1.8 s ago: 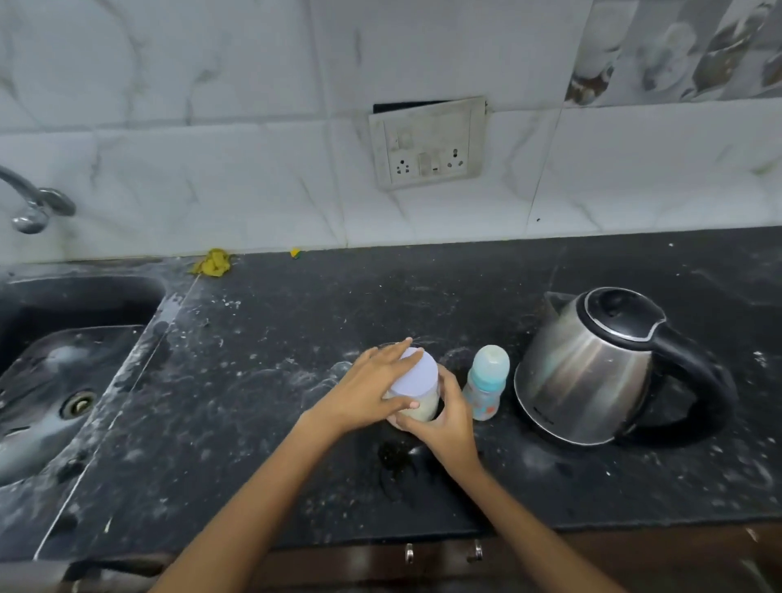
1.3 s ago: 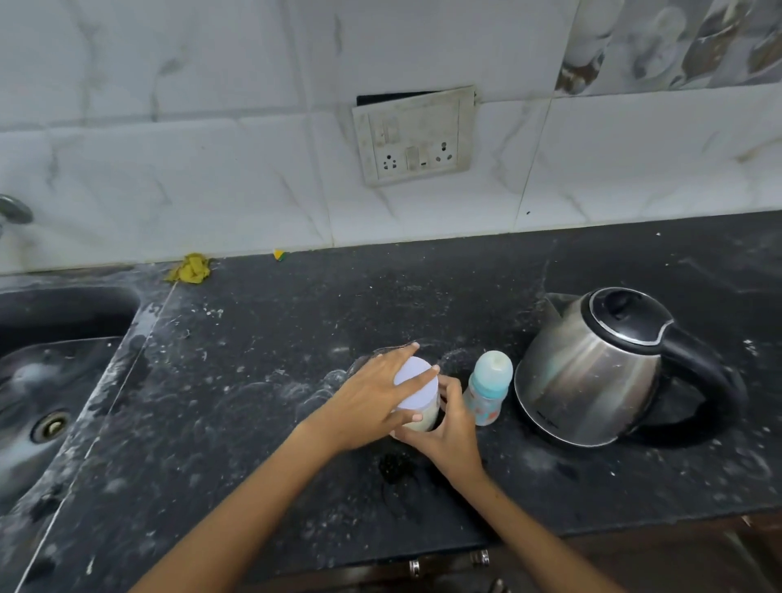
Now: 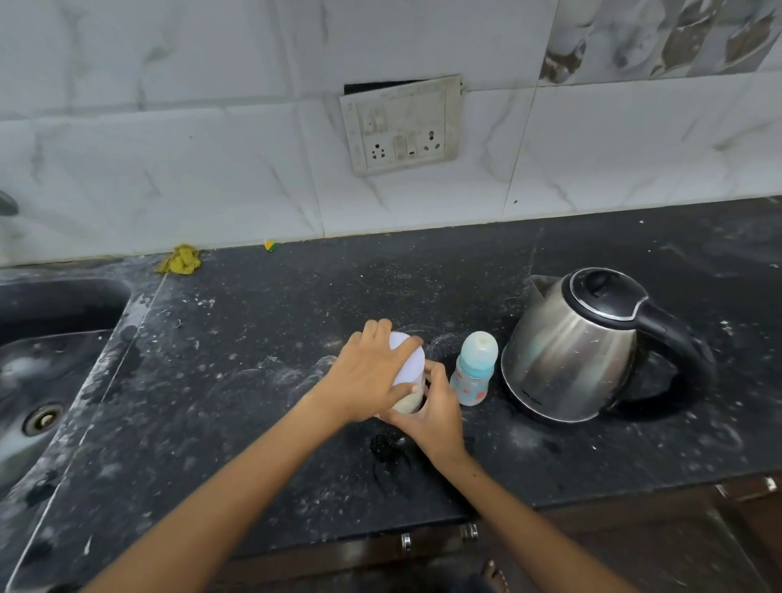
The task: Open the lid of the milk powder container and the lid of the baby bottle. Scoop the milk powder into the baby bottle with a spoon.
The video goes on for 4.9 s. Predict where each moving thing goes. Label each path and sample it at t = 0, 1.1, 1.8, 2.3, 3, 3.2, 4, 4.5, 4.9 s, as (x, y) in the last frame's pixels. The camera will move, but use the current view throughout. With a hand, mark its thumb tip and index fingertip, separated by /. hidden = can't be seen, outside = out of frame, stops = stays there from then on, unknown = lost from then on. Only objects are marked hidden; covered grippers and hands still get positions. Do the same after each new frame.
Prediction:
clear milk powder jar: (408, 396) (395, 375) (395, 375) (395, 375) (395, 375) (395, 375) (395, 375) (393, 382) (397, 388)
round lavender jar lid: (402, 358) (388, 468) stops
clear baby bottle: (470, 384) (470, 384) (463, 392) (477, 404) (467, 380) (466, 378) (460, 389) stops
teal and clear bottle cap: (478, 353) (478, 353) (470, 332) (474, 340) (437, 345) (443, 400) (458, 449) stops
left hand: (416, 379)/(418, 333) (406, 455)/(407, 411) (469, 363)/(458, 308) (481, 362)/(475, 315) (463, 360)/(437, 325) (469, 421)/(446, 381) (463, 461)/(448, 420) (415, 401)/(380, 349) (430, 415)/(403, 355)
right hand: (371, 410)/(413, 366) (467, 415)/(491, 386) (459, 383)/(449, 354) (471, 402)/(455, 375) (433, 395)/(475, 374) (439, 398)/(470, 369) (495, 409)/(494, 397) (400, 368)/(393, 360) (438, 373)/(431, 379)

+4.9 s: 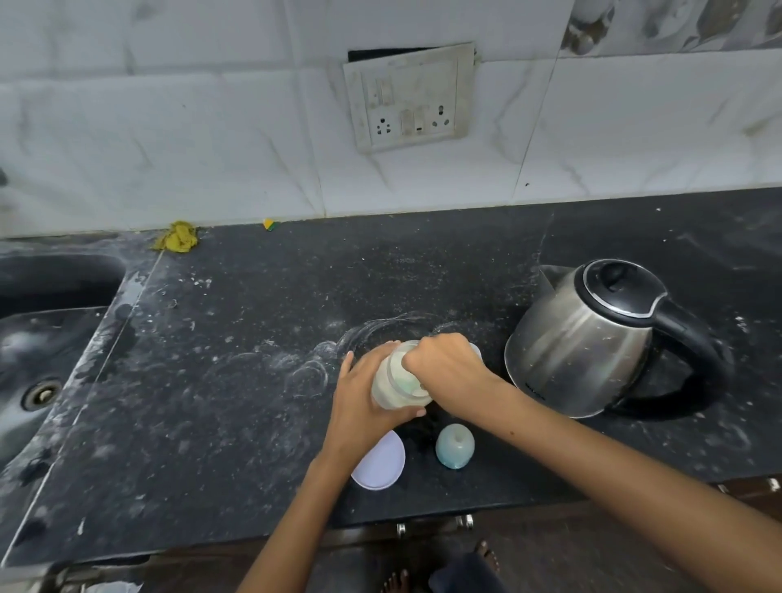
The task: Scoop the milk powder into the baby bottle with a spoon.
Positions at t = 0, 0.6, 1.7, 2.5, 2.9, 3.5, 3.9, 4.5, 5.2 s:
clear milk powder jar: (396, 380) (397, 381) (405, 376) (407, 374) (415, 379) (409, 375) (398, 373) stops
clear baby bottle: (462, 388) (462, 388) (462, 388) (462, 388) (462, 388) (462, 388) (462, 388) (478, 369) (494, 379)
small light green scoop: hidden hidden (438, 369) (432, 367) (433, 368) (436, 369) (437, 351) (515, 356) (516, 372)
left hand: (429, 409)/(403, 346) (430, 413)/(406, 343) (429, 409)/(403, 336) (428, 405)/(402, 335) (436, 411)/(414, 336) (429, 405)/(405, 334) (417, 398)/(385, 334) (485, 385)/(444, 330) (497, 396)/(472, 343)
right hand: (439, 366)/(432, 373) (421, 380)/(408, 386) (457, 366)/(453, 358) (453, 363)/(453, 360) (439, 378)/(428, 381) (460, 373)/(459, 366) (466, 362)/(462, 359) (542, 377)/(541, 369) (541, 385)/(544, 379)

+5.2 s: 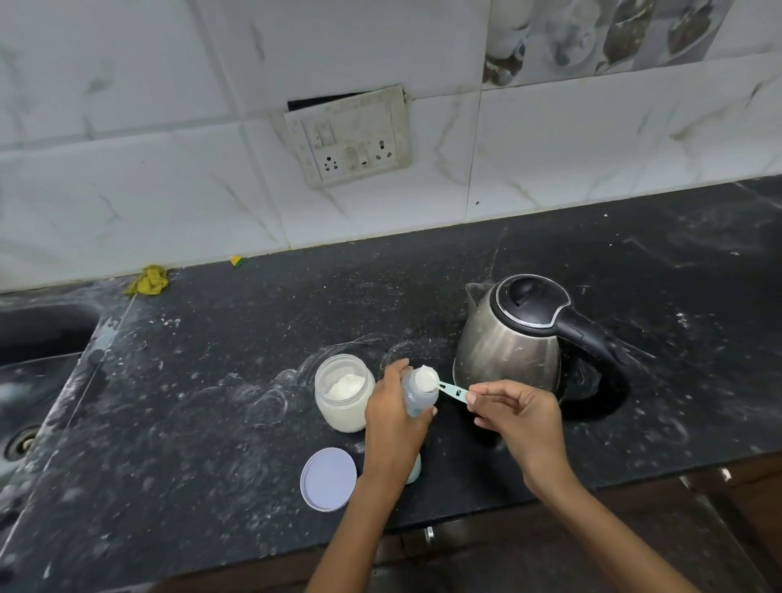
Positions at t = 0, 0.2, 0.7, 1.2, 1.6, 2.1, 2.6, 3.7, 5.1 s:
clear baby bottle: (418, 395) (422, 396) (422, 400) (423, 397) (425, 396) (423, 389) (422, 389) (423, 387) (412, 413)
small light green scoop: (445, 386) (448, 388) (438, 391) (440, 382) (446, 384) (443, 382) (445, 380) (448, 378) (433, 372)
left hand: (435, 410)/(409, 361) (433, 410)/(418, 371) (441, 418)/(424, 379) (443, 415)/(424, 374) (442, 416)/(427, 375) (442, 409)/(426, 367) (441, 409)/(424, 365) (440, 406)/(424, 361) (411, 415)/(389, 385)
right hand: (468, 397)/(469, 391) (472, 394)/(468, 389) (468, 399)/(453, 395) (474, 397)/(457, 387) (471, 385)/(462, 377) (478, 403)/(463, 390) (479, 391)/(467, 386) (474, 381)/(470, 372) (458, 386)/(459, 377)

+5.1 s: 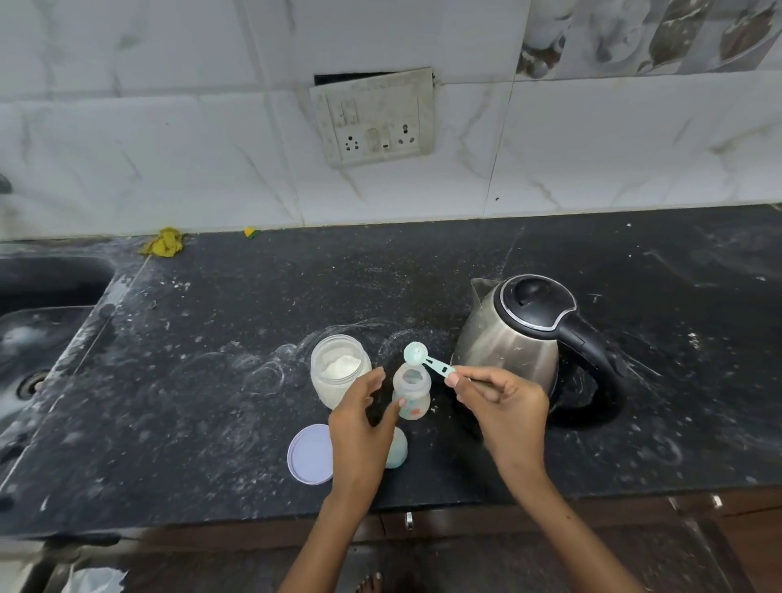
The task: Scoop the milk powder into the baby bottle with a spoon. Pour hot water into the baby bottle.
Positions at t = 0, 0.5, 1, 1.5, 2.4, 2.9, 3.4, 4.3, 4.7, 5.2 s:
clear baby bottle: (412, 393) (412, 393) (412, 393) (419, 385) (436, 354) (442, 354) (446, 367) (450, 380) (448, 382) (448, 386)
small light green scoop: (430, 362) (350, 364) (356, 368) (356, 368) hidden hidden hidden hidden hidden hidden
steel electric kettle: (516, 345) (516, 345) (516, 345) (516, 345) (563, 361) (575, 352) (584, 357) stops
left hand: (403, 401)/(384, 370) (325, 399)/(317, 377) (350, 407)/(344, 385) (434, 398)/(413, 364) (452, 375)/(439, 333) (456, 378)/(449, 329) (458, 392)/(454, 346) (461, 398)/(458, 359) stops
right hand: (453, 379)/(454, 370) (366, 357)/(360, 354) (384, 359)/(379, 352) (557, 369)/(560, 360) (579, 319)/(603, 283) (550, 314)/(554, 269) (533, 321)/(529, 275) (521, 324)/(515, 276) stops

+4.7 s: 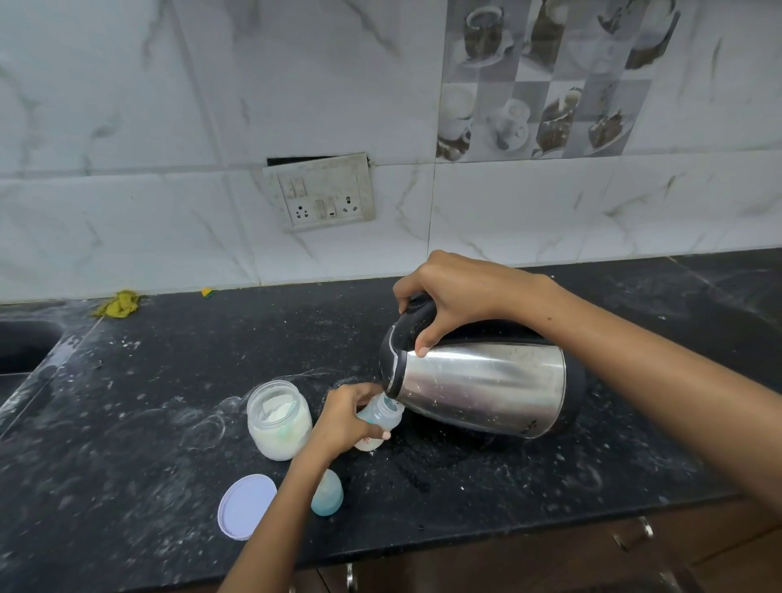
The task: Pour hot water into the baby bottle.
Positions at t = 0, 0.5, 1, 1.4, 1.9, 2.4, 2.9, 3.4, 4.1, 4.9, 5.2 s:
steel electric kettle: (478, 378) (480, 377) (481, 375) (483, 375) (485, 372) (485, 373) (486, 370) (487, 369) (491, 380) (459, 397) (443, 401)
left hand: (390, 438)/(389, 399) (391, 440)/(389, 398) (391, 441)/(390, 399) (390, 442)/(390, 400) (392, 445)/(392, 401) (391, 443)/(392, 400) (393, 447)/(395, 404) (393, 449)/(394, 406) (394, 443)/(393, 401) (383, 412)/(365, 376) (383, 415)/(361, 378)
right hand: (412, 354)/(410, 314) (413, 353)/(412, 313) (413, 352)/(411, 311) (414, 352)/(412, 311) (416, 351)/(410, 309) (415, 354)/(410, 312) (417, 355)/(411, 312) (419, 355)/(412, 314) (431, 350)/(428, 312) (486, 368)/(504, 336) (473, 386)/(498, 360)

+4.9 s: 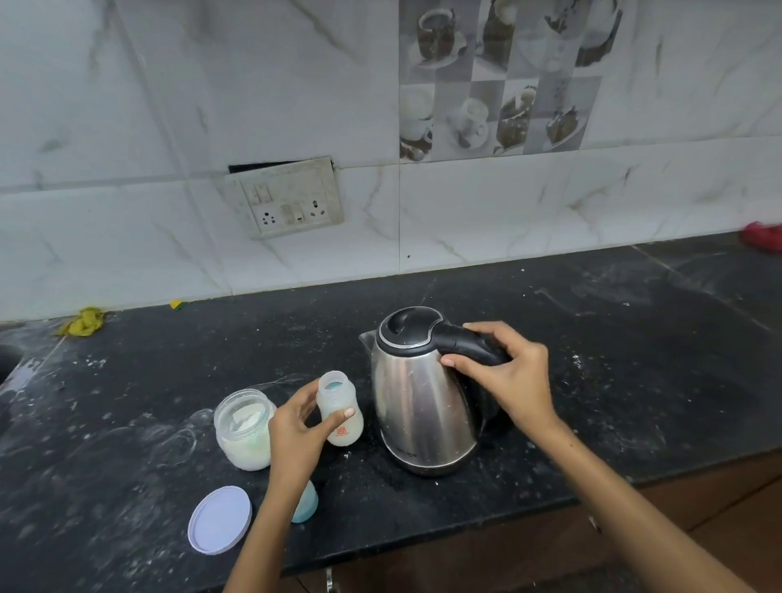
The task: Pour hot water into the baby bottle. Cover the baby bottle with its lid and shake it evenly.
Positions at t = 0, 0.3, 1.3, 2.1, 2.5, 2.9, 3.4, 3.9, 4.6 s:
clear baby bottle: (340, 410) (336, 412) (224, 488) (286, 495) (283, 500) (283, 498) (285, 497) (289, 492) (283, 504)
teal and clear bottle cap: (304, 503) (304, 503) (298, 498) (316, 451) (307, 472) (311, 458) (313, 459) (312, 451) (315, 452)
steel electric kettle: (424, 394) (410, 399) (397, 395) stops
left hand: (350, 413)/(332, 379) (350, 417)/(328, 381) (240, 490)/(213, 445) (306, 499)/(287, 458) (307, 494)/(285, 470) (306, 497)/(284, 467) (309, 501)/(285, 467) (309, 500)/(284, 469) (307, 507)/(288, 468)
right hand: (446, 363)/(463, 331) (435, 382)/(459, 354) (279, 529)/(275, 470) (286, 471)/(291, 427) (285, 497)/(261, 459) (265, 493)/(291, 450) (280, 492)/(286, 454) (277, 492)/(279, 453) (280, 497)/(301, 420)

